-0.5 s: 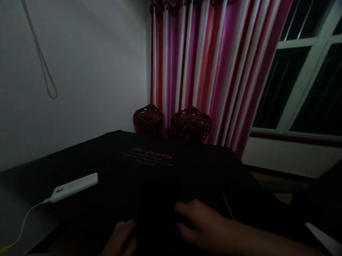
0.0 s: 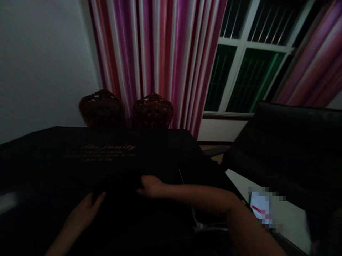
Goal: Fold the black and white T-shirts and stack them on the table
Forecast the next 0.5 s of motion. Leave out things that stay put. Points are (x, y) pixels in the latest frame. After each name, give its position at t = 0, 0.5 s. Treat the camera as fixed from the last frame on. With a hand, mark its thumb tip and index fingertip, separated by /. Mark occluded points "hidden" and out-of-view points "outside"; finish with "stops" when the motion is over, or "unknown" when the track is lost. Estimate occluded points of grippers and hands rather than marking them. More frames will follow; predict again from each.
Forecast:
black T-shirt with WE11DONE lettering: (122, 198) (197, 158)
right hand: (136, 196)/(141, 186) (218, 145)/(221, 141)

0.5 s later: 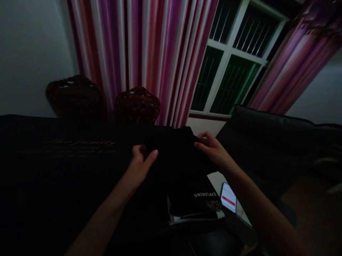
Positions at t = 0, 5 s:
left hand: (155, 149)/(147, 149) (105, 163)/(105, 156)
right hand: (195, 143)/(199, 139) (146, 163)/(148, 162)

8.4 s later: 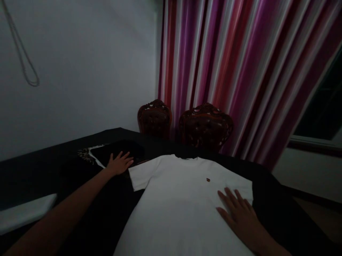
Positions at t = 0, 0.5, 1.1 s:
white T-shirt with small chest emblem: (179, 210) (182, 216) (200, 243)
left hand: (132, 163)/(132, 160) (150, 174)/(152, 166) outside/(225, 227)
right hand: (220, 214)/(220, 197) (219, 211)/(222, 193) (251, 200)/(245, 189)

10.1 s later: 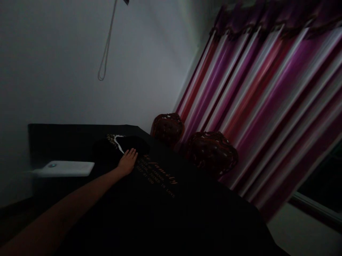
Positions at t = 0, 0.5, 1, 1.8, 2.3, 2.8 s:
black T-shirt with round Chanel logo: (134, 146) (135, 147) (147, 241) outside hidden (190, 239)
left hand: (132, 165)/(138, 156) (146, 157)/(144, 155) outside/(126, 253) outside/(155, 255) (81, 143)/(88, 137) (123, 101)/(129, 96)

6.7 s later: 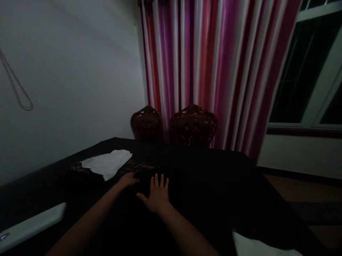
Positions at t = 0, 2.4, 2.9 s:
black T-shirt with round Chanel logo: (152, 206) outside (156, 254)
right hand: (137, 193)/(152, 177) outside (180, 243)/(192, 242)

